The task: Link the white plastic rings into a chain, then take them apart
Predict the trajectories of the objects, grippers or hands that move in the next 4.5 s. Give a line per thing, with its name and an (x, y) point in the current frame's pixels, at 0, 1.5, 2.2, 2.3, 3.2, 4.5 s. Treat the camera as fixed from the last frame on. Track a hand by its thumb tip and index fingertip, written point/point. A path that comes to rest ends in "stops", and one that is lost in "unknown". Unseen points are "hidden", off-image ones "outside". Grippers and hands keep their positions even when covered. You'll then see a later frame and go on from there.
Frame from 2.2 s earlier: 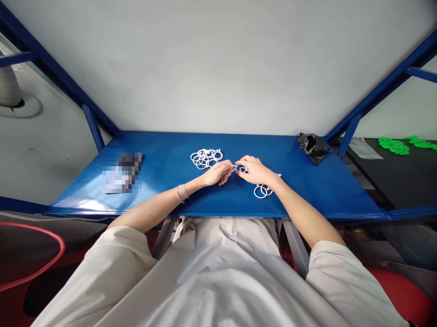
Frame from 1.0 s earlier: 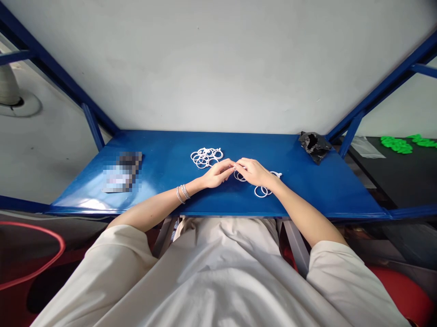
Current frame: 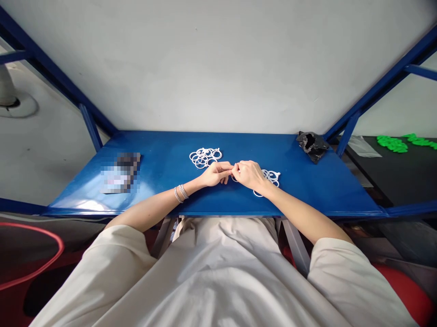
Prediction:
white plastic ring: hidden (233, 170) (233, 168) (232, 167) (227, 180) (234, 168)
left hand: (236, 172)/(236, 176) (236, 171)/(232, 172) (235, 169)/(231, 167) (235, 168)/(231, 167) (235, 181)/(231, 185) (237, 170)/(226, 177)
right hand: (234, 165)/(237, 174) (233, 169)/(234, 170) (232, 162)/(234, 166) (232, 164)/(234, 167) (228, 185)/(243, 182) (231, 162)/(233, 167)

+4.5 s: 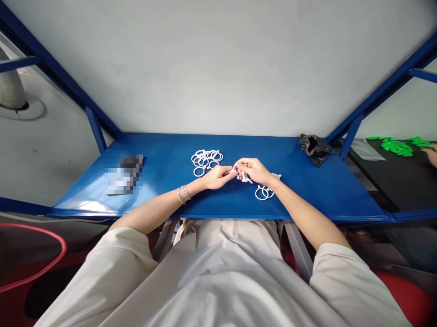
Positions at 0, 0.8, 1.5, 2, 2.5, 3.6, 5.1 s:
white plastic ring: (236, 171) (232, 170) (240, 169) (237, 170) (237, 175) (242, 178) hidden
left hand: (239, 173)/(228, 179) (230, 162)/(237, 167) (235, 167)/(236, 165) (236, 170)/(235, 171) (238, 176)/(233, 177) (217, 160)/(218, 159) (237, 170)/(234, 170)
right hand: (234, 165)/(235, 169) (232, 177)/(231, 171) (234, 175)/(241, 169) (235, 173)/(240, 174) (237, 175)/(240, 181) (236, 178)/(238, 179) (234, 168)/(235, 171)

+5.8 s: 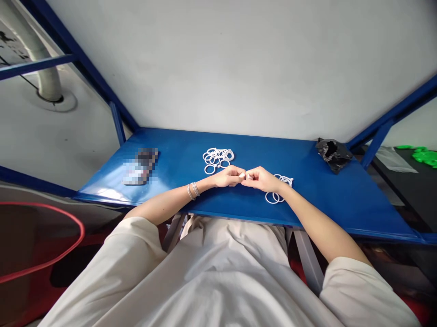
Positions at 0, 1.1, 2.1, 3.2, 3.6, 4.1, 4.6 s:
white plastic ring: (244, 176) (249, 168) stops
left hand: (246, 182)/(237, 181) (246, 167)/(247, 172) (248, 167)/(246, 172) (246, 166)/(245, 171) (245, 165)/(244, 168) (245, 167)/(244, 171) (244, 164)/(241, 169)
right hand: (238, 183)/(254, 182) (241, 176)/(244, 164) (249, 172)/(246, 174) (246, 171)/(246, 171) (244, 171)/(243, 168) (243, 173)/(247, 174) (241, 174)/(245, 171)

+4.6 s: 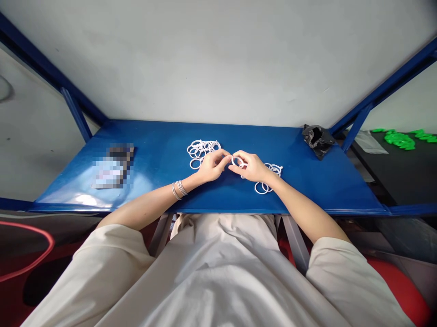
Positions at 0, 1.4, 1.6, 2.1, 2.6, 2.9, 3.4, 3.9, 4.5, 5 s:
white plastic ring: hidden (233, 156) (232, 157) (232, 162) (233, 163) (233, 164) (233, 169) (231, 162) (230, 155) (237, 160)
left hand: (233, 156)/(230, 161) (234, 155)/(235, 161) (234, 155)/(233, 163) (236, 159)/(231, 166) (236, 162)/(231, 165) (235, 162)/(228, 169) (233, 168)/(223, 173) (238, 167)/(220, 174) (227, 150)/(228, 156) (236, 160)/(232, 167)
right hand: (230, 166)/(234, 163) (232, 165)/(237, 161) (231, 166)/(234, 162) (231, 164)/(236, 164) (231, 160)/(235, 165) (230, 164)/(238, 169) (228, 176)/(245, 173) (226, 177)/(246, 172) (229, 169)/(229, 153) (237, 158)/(236, 155)

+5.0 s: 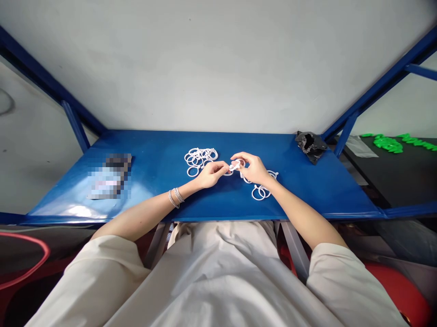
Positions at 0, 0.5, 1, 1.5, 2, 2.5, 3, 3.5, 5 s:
left hand: (232, 166)/(228, 174) (233, 167)/(226, 174) (230, 167)/(230, 170) (234, 173)/(230, 171) (232, 169)/(226, 177) (234, 172)/(227, 180) (232, 173)/(225, 181) (227, 164)/(222, 173) (232, 179)/(229, 173)
right hand: (233, 164)/(232, 162) (235, 160)/(238, 158) (232, 167)/(230, 165) (229, 174)/(222, 162) (226, 170)/(232, 176) (232, 168)/(236, 179) (231, 171)/(232, 178) (233, 159)/(230, 157) (229, 172)/(232, 178)

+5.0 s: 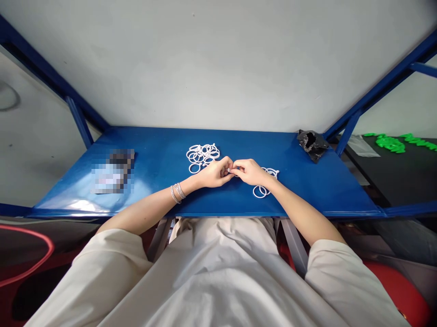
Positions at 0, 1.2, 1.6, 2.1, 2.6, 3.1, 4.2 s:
left hand: (233, 176)/(230, 171) (236, 168)/(232, 169) (233, 164)/(229, 172) (233, 163)/(228, 172) (233, 165)/(230, 172) stops
right hand: (230, 170)/(233, 175) (231, 160)/(236, 170) (229, 164)/(232, 166) (233, 170)/(228, 160) (235, 168)/(229, 163) (229, 172)/(226, 157) (232, 165)/(233, 177)

